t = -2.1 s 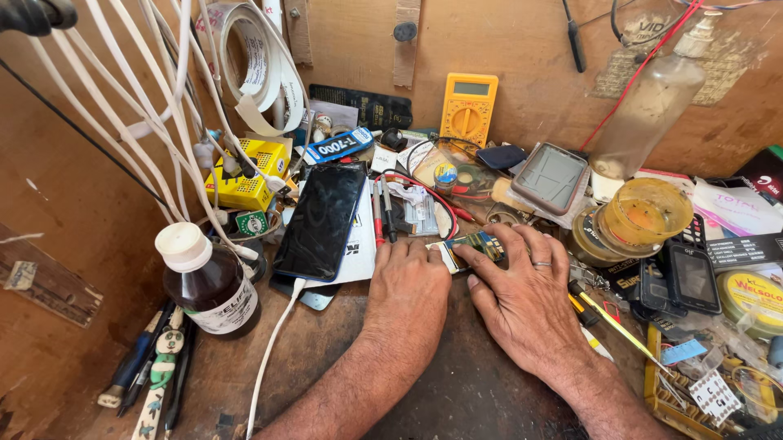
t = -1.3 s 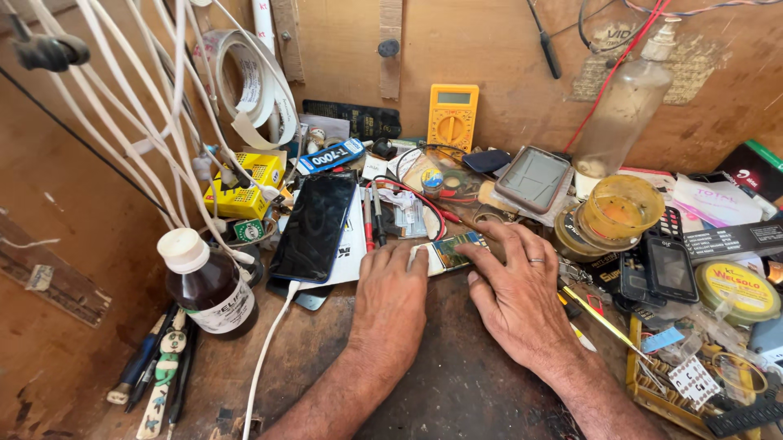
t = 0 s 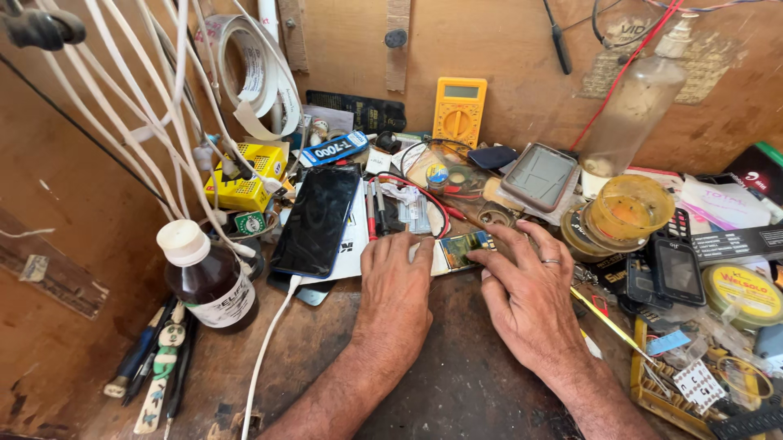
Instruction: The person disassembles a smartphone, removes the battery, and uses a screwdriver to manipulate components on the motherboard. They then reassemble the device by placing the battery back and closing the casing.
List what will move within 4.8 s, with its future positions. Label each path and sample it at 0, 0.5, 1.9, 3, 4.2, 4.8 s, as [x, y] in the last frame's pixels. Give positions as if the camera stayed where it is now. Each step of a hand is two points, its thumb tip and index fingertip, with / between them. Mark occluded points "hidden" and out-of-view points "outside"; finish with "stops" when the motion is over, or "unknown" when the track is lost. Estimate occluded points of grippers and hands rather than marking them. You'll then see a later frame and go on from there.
right hand: [489, 276]/[474, 255] [469, 295]/[457, 262] [470, 276]/[460, 250] [467, 278]/[451, 247] [470, 304]/[458, 259] [483, 294]/[469, 262]

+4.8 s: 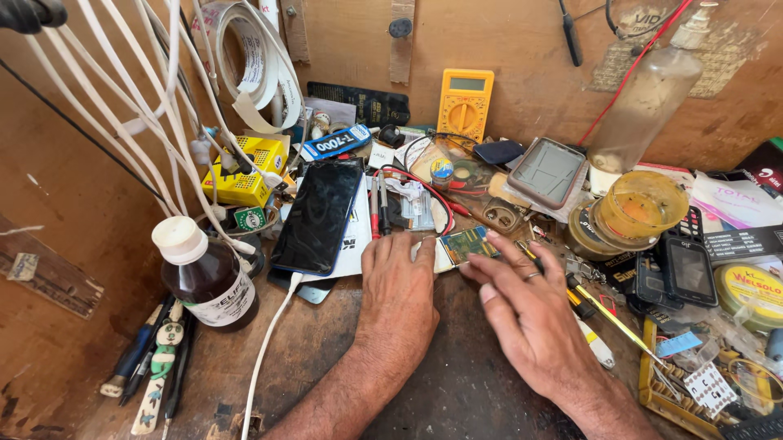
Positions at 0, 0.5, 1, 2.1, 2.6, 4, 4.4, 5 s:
phone circuit board with small screen: [456, 249] [456, 249] [456, 249] [456, 249] [456, 249] [468, 241] [478, 253] [485, 265]
left hand: [419, 286]/[428, 237] [415, 289]/[426, 237] [420, 286]/[429, 238] [428, 282]/[433, 238] [426, 268]/[435, 203] [475, 264]/[470, 214] [468, 275]/[491, 210] [472, 282]/[494, 221]
right hand: [488, 292]/[474, 260] [500, 277]/[487, 243] [481, 290]/[483, 254] [490, 279]/[488, 246] [496, 276]/[495, 245] [559, 248]/[561, 225] [488, 278]/[501, 227] [485, 278]/[493, 243]

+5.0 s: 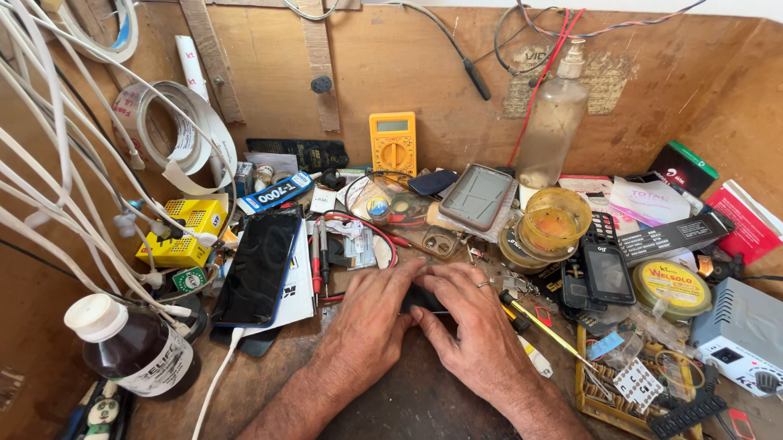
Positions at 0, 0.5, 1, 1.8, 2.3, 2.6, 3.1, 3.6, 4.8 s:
phone circuit board with small screen: [416, 301] [415, 303] [415, 302] [401, 309] [388, 314] [388, 314] [372, 313] [405, 294] [426, 257]
black phone front casing: [607, 262] [607, 262] [607, 262] [661, 238] [463, 287] [377, 264] [322, 270] [323, 254] [393, 300]
left hand: [408, 319]/[417, 258] [440, 335]/[416, 259] [441, 335]/[414, 263] [423, 324]/[403, 266] [418, 328]/[388, 258] [385, 289]/[381, 261] [327, 259]/[321, 239] [367, 261]/[336, 246] [374, 277]/[369, 253]
right hand: [416, 315]/[419, 279] [439, 288]/[446, 264] [602, 245]/[630, 231] [641, 256]/[689, 246] [468, 289]/[475, 271] [405, 262]/[424, 218] [380, 329]/[375, 295] [411, 317]/[416, 263] [463, 245]/[464, 249]

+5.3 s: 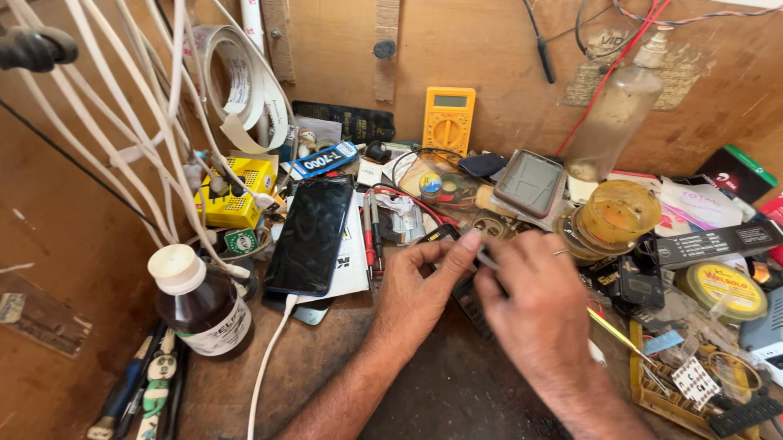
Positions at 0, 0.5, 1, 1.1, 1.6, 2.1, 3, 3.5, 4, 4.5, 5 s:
phone circuit board with small screen: [485, 258] [485, 258] [485, 259] [486, 258] [500, 256] [482, 266] [461, 259] [460, 260] [446, 255] [457, 267] [456, 268]
black phone front casing: [462, 281] [460, 287] [459, 289] [456, 288] [454, 278] [454, 271] [459, 273] [458, 273] [450, 271] [459, 270] [457, 272]
left hand: [470, 244]/[468, 263] [452, 248]/[454, 264] [450, 244]/[458, 262] [440, 228]/[457, 257] [434, 256]/[403, 200] [412, 234]/[436, 219] [414, 235]/[438, 220] [414, 236]/[437, 221] [421, 241]/[444, 231] [443, 249]/[428, 223] [457, 258]/[432, 219]
right hand: [489, 270]/[495, 242] [529, 251]/[539, 220] [472, 285]/[488, 236] [477, 283]/[494, 236] [489, 275]/[509, 237] [469, 283]/[491, 253] [448, 279]/[469, 245] [445, 276]/[470, 242] [446, 260]/[456, 253] [519, 262]/[502, 261] [497, 288]/[488, 282]

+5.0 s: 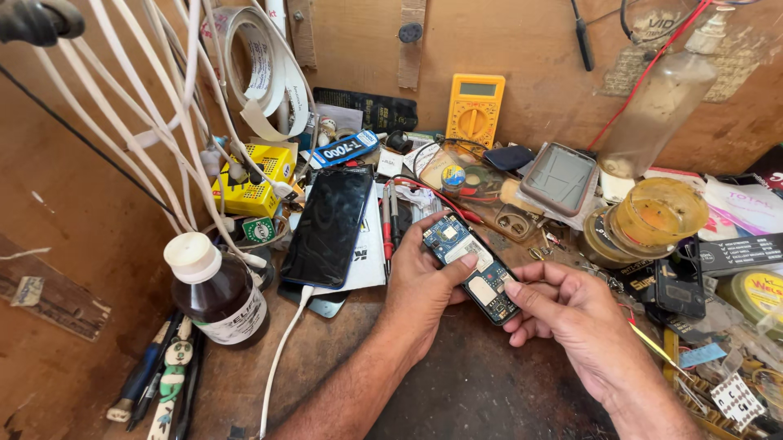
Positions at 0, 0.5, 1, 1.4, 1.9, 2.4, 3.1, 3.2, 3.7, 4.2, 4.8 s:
phone circuit board with small screen: [472, 268] [482, 274] [483, 282] [482, 283] [478, 285] [480, 287] [480, 288] [480, 284] [478, 284] [478, 283] [476, 266]
black phone front casing: [472, 271] [482, 277] [483, 285] [482, 286] [478, 287] [481, 290] [480, 290] [480, 287] [478, 287] [478, 286] [476, 269]
left hand: [473, 257]/[448, 216] [457, 238]/[460, 221] [476, 254]/[465, 226] [472, 257]/[461, 227] [475, 268]/[467, 227] [481, 270]/[470, 231] [479, 269]/[464, 237] [477, 269]/[466, 246] [477, 268]/[463, 242] [475, 266]/[463, 243] [466, 255]/[448, 224]
right hand: [514, 290]/[505, 283] [522, 288]/[510, 279] [500, 293]/[501, 288] [500, 293]/[501, 289] [505, 276]/[504, 279] [487, 251]/[493, 252] [523, 243]/[519, 237] [531, 244]/[520, 232] [521, 242]/[520, 233] [527, 240]/[530, 212] [502, 261]/[496, 257]

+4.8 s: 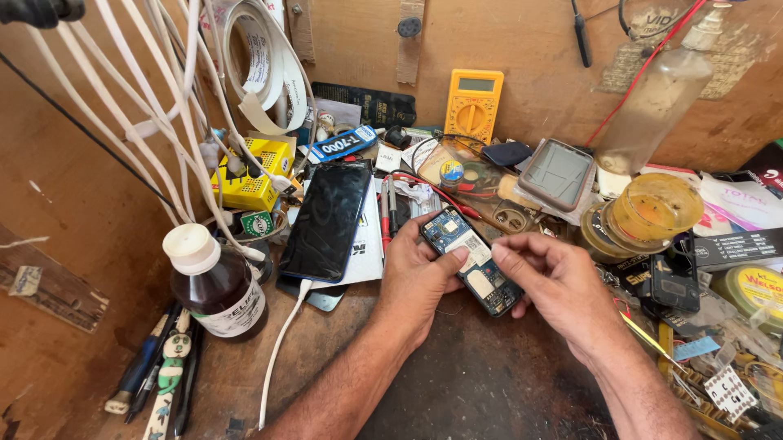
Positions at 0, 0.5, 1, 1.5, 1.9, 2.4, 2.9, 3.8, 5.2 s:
phone circuit board with small screen: [472, 260] [474, 254] [499, 261] [490, 272] [487, 272] [489, 267] [486, 259] [462, 249] [455, 251]
black phone front casing: [472, 263] [474, 256] [499, 261] [490, 269] [487, 268] [489, 267] [486, 261] [462, 252] [454, 253]
thin yellow-green screwdriver: [641, 332] [641, 332] [641, 332] [641, 332] [641, 332] [641, 332] [641, 332] [631, 310] [575, 233]
left hand: [462, 250]/[445, 218] [476, 258]/[463, 229] [482, 252]/[482, 251] [482, 254]/[480, 243] [481, 253]/[479, 245] [477, 248]/[476, 239] [473, 237]/[459, 219] [465, 237]/[433, 213] [453, 243]/[432, 202]
right hand: [499, 255]/[492, 251] [500, 255]/[495, 246] [526, 249]/[528, 236] [490, 267]/[492, 260] [488, 267]/[493, 261] [501, 266]/[498, 250] [494, 250]/[492, 246] [633, 334]/[629, 311] [514, 243]/[514, 242]

